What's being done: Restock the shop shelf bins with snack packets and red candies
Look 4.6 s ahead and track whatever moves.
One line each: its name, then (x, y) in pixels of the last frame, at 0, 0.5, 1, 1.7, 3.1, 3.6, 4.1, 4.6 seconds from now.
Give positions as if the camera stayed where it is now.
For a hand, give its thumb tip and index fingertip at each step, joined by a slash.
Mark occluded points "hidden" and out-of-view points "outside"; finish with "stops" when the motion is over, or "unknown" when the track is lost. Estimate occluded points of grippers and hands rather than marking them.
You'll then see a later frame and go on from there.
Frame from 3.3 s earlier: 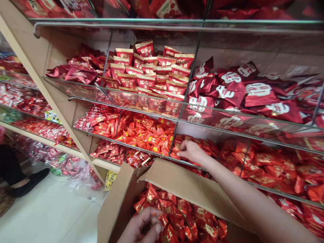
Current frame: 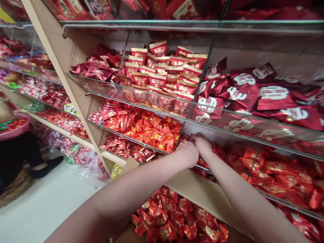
left hand: (192, 157)/(193, 147) (190, 159)/(190, 150) (189, 158)/(189, 147) (194, 154)/(195, 145) (200, 152)/(196, 140) (205, 155)/(207, 144) (205, 155)/(204, 143) (203, 145)/(197, 137)
right hand: (191, 141)/(191, 143) (188, 143)/(188, 146) (196, 140)/(195, 138) (203, 140)/(203, 141) (206, 147)/(207, 144) (212, 147)/(211, 147) stops

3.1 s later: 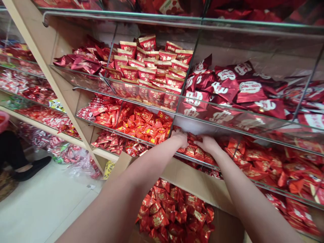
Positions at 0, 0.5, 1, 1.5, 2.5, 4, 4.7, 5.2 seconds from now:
left hand: (190, 146)/(186, 135) (194, 148)/(196, 138) (194, 148)/(193, 137) (193, 138)/(187, 132) (177, 147)/(180, 140) (182, 152)/(181, 145) unknown
right hand: (195, 140)/(196, 138) (201, 140)/(200, 141) (202, 142)/(200, 141) (202, 141)/(201, 140) (186, 140)/(186, 138) (185, 138)/(185, 132) (187, 137)/(188, 133) (197, 142)/(193, 136)

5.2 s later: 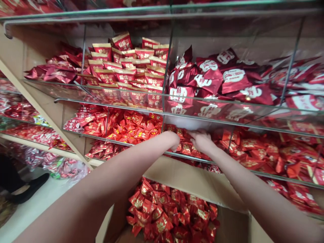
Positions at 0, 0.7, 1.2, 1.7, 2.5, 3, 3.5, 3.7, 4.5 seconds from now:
small red candy packet with gold print: hidden hidden hidden (164, 214) (181, 189) (177, 189) (176, 193) (190, 155) hidden
left hand: (177, 152)/(178, 145) (162, 219)/(165, 221) outside (169, 224)/(171, 216) (172, 180)/(180, 192) (173, 183)/(174, 172) (177, 188)/(175, 167) (175, 160)/(179, 149) (176, 148)/(178, 143)

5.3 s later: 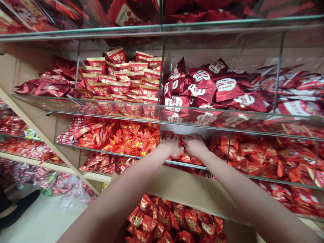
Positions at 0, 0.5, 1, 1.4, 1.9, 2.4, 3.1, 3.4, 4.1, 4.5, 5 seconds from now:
small red candy packet with gold print: hidden hidden hidden hidden hidden hidden hidden hidden (159, 233) (168, 230) (173, 226)
left hand: (185, 148)/(179, 138) (185, 150)/(179, 138) (191, 152)/(187, 146) (193, 155)/(186, 145) (189, 150)/(183, 139) (177, 162)/(178, 152) (178, 159)/(176, 153) unknown
right hand: (186, 145)/(182, 141) (197, 141)/(195, 139) (193, 144)/(192, 142) (193, 145)/(192, 144) (189, 144)/(184, 140) (187, 151)/(186, 148) (186, 153)/(187, 155) (172, 239)/(167, 234) (169, 235)/(166, 229) (176, 232)/(174, 224) (180, 223)/(180, 229)

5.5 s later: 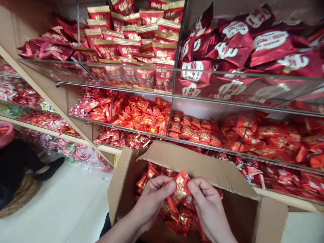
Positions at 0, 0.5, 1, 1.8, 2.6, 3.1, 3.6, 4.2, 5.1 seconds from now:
small red candy packet with gold print: (181, 187) (183, 176) (184, 177) (184, 190) (212, 146) hidden hidden hidden hidden
left hand: (177, 183)/(178, 183) (184, 186)/(188, 173) (185, 188)/(173, 162) (183, 198)/(181, 166) (192, 145)/(199, 141) (188, 138)/(183, 131) (186, 138)/(184, 132) (184, 158)/(192, 155) (157, 205)/(160, 204)
right hand: (189, 184)/(188, 192) (200, 174)/(193, 166) (195, 174)/(196, 167) (195, 190)/(192, 176) (218, 144)/(218, 151) (200, 130)/(202, 135) (196, 131)/(199, 131) (195, 168)/(194, 168) (178, 121)/(176, 116)

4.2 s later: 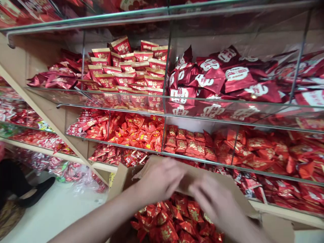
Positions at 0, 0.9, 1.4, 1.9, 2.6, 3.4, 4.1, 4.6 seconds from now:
small red candy packet with gold print: hidden hidden hidden hidden hidden (189, 221) (175, 236) (172, 224)
left hand: (180, 176)/(188, 172) (155, 232)/(159, 230) unknown
right hand: (192, 186)/(190, 187) (174, 136)/(172, 131) (167, 136)/(168, 131) (169, 135)/(169, 132) (196, 214)/(192, 197) (195, 215)/(197, 220) (184, 232)/(184, 226) (184, 228)/(187, 233)

